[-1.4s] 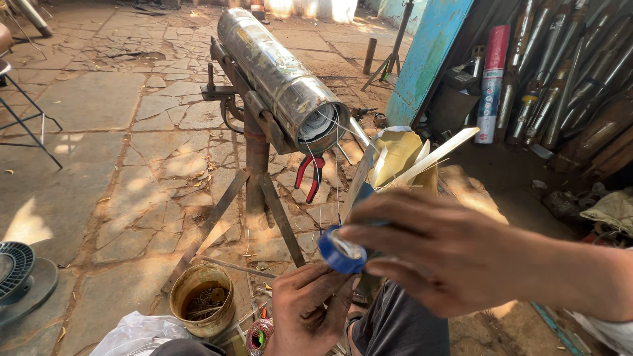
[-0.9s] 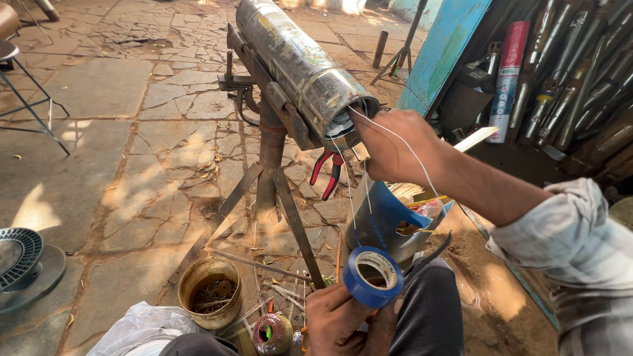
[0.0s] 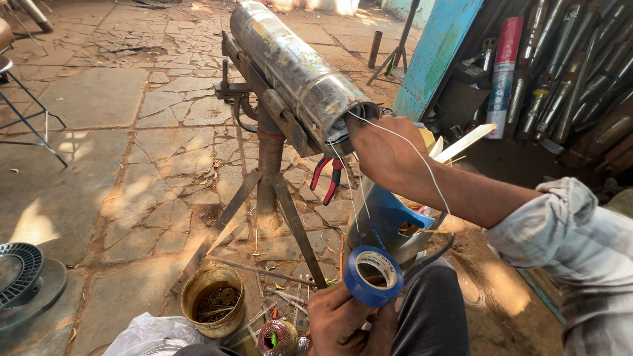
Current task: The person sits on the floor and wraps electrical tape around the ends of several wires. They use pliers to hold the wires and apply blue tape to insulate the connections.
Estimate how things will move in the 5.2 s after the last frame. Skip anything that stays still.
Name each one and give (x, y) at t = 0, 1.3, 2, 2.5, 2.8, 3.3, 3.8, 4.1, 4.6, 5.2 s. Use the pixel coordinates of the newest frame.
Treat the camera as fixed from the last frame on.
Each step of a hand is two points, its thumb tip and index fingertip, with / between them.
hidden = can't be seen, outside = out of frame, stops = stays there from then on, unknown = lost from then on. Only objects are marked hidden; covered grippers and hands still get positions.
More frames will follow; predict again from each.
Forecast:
blue electrical tape roll: (373, 275) (407, 253) (393, 247) (368, 257) (404, 280) (375, 257) (409, 262) (392, 289) (404, 299) (399, 308)
bunch of thin wires with orange lead: (356, 232) (368, 259) (368, 267) (374, 280) (362, 260) (366, 281) (370, 257) (364, 251) (367, 261) (365, 262)
left hand: (396, 295)/(395, 282) (377, 284)/(376, 271) (367, 283)/(364, 269) (367, 281)/(365, 268) (361, 280)/(360, 268) (363, 277)/(362, 276) (370, 275)/(370, 265) (373, 284)/(378, 273) (376, 283)/(376, 273) (367, 286)/(370, 273)
right hand: (369, 149)/(361, 128) (424, 284)/(383, 256) (371, 266)/(358, 234) (369, 295)/(347, 240) (425, 325)/(376, 266) (385, 319)/(343, 285) (419, 297)/(385, 261) (411, 307)/(411, 263) (418, 283)/(378, 255) (423, 292)/(383, 258)

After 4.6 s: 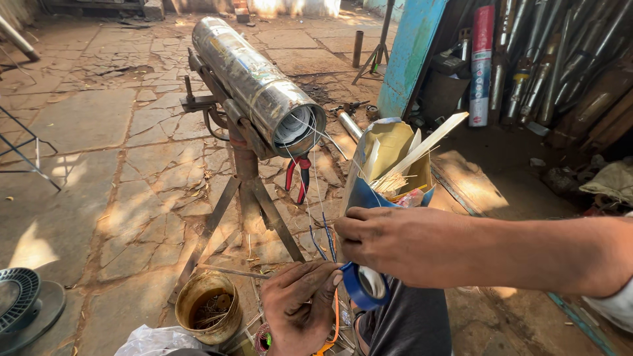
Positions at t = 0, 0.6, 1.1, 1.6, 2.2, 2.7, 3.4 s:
blue electrical tape roll: (365, 286) (360, 295) (355, 293) (329, 277) (355, 282) (347, 285) (343, 288)
bunch of thin wires with orange lead: (329, 253) (327, 254) (323, 257) (324, 243) (315, 248) stops
left hand: (339, 273)/(338, 263) (330, 277)/(332, 265) (329, 278)/(326, 266) (328, 271)/(336, 262) (323, 271)/(325, 258) (319, 271)/(318, 258) (320, 272)/(315, 258)
right hand: (378, 270)/(339, 247) (383, 278)/(343, 249) (371, 270)/(340, 244) (343, 280)/(346, 268) (378, 265)/(341, 239) (374, 264)/(339, 240) (347, 271)/(335, 261)

